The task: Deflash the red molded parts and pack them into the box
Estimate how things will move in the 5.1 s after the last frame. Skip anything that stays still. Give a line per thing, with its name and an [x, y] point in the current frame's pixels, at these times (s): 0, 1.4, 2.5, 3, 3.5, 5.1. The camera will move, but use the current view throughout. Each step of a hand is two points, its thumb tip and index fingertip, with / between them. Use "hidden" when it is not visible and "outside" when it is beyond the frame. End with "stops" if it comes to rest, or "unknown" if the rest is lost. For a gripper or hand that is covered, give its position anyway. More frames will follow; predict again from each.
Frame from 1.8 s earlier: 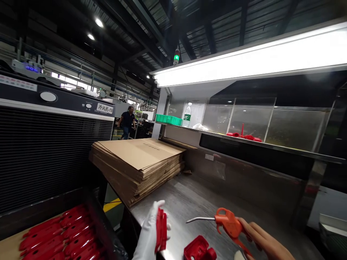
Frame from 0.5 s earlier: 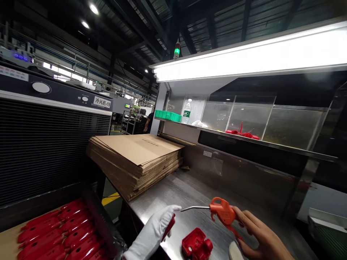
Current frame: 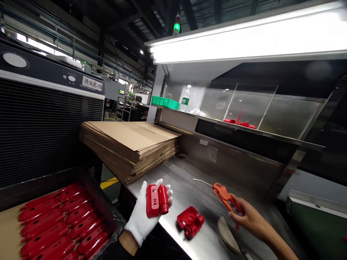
red molded plastic part: [157, 200] outside outside hidden hidden hidden
red molded plastic part: [190, 222] [190, 222] [190, 222] [195, 220] [190, 254] [201, 257]
orange air blow gun: [224, 195] [229, 203] stops
left hand: [151, 182]/[161, 179] outside unknown
right hand: [230, 211]/[226, 197] outside/[120, 249] outside [192, 244]/[193, 218] [213, 230]/[214, 246] unknown

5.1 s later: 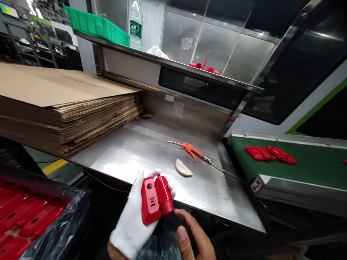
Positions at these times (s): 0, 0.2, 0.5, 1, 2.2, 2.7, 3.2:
red molded plastic part: [156, 198] [157, 204] [157, 210] [167, 215] [171, 222] [169, 222] [168, 225]
slim cream deburring knife: hidden hidden hidden hidden [180, 236] [179, 234] outside
left hand: [148, 174]/[159, 174] [157, 175]/[163, 176] [160, 182]/[163, 176] [174, 195]/[171, 182] [182, 192]/[176, 193] [179, 189]/[172, 189] [181, 192]/[174, 192]

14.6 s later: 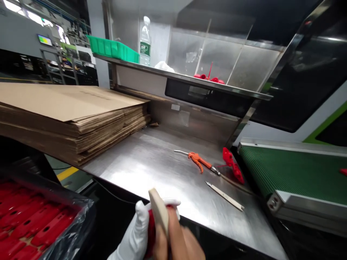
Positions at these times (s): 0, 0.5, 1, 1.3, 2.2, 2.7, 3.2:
red molded plastic part: [155, 230] [154, 221] [153, 212] [148, 200] [151, 149] [145, 143] [157, 149]
orange air blow gun: [196, 159] [196, 159] [196, 159] [197, 159] [194, 150] stops
beige half-round pad: hidden hidden [198, 199] [164, 166] stops

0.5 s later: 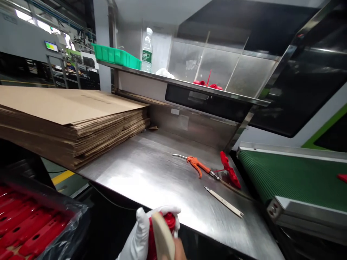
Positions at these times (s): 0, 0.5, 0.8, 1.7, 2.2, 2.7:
red molded plastic part: [148, 226] [147, 216] [143, 203] [147, 152] [141, 145] [152, 152]
orange air blow gun: [195, 163] [195, 163] [193, 161] [190, 152] stops
beige half-round pad: hidden [193, 201] [160, 169] stops

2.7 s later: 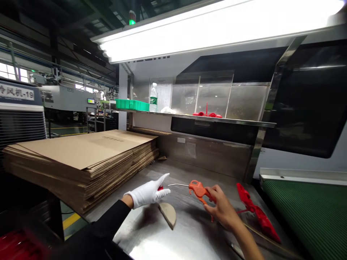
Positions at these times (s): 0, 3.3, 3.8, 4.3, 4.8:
orange air blow gun: [199, 190] [197, 201] stops
pair of red molded parts joined by a sprue: [256, 212] [256, 212] [255, 199] outside outside
right hand: [207, 204]/[203, 197] [262, 207]/[273, 194] [249, 197]/[249, 196] outside outside/[259, 249]

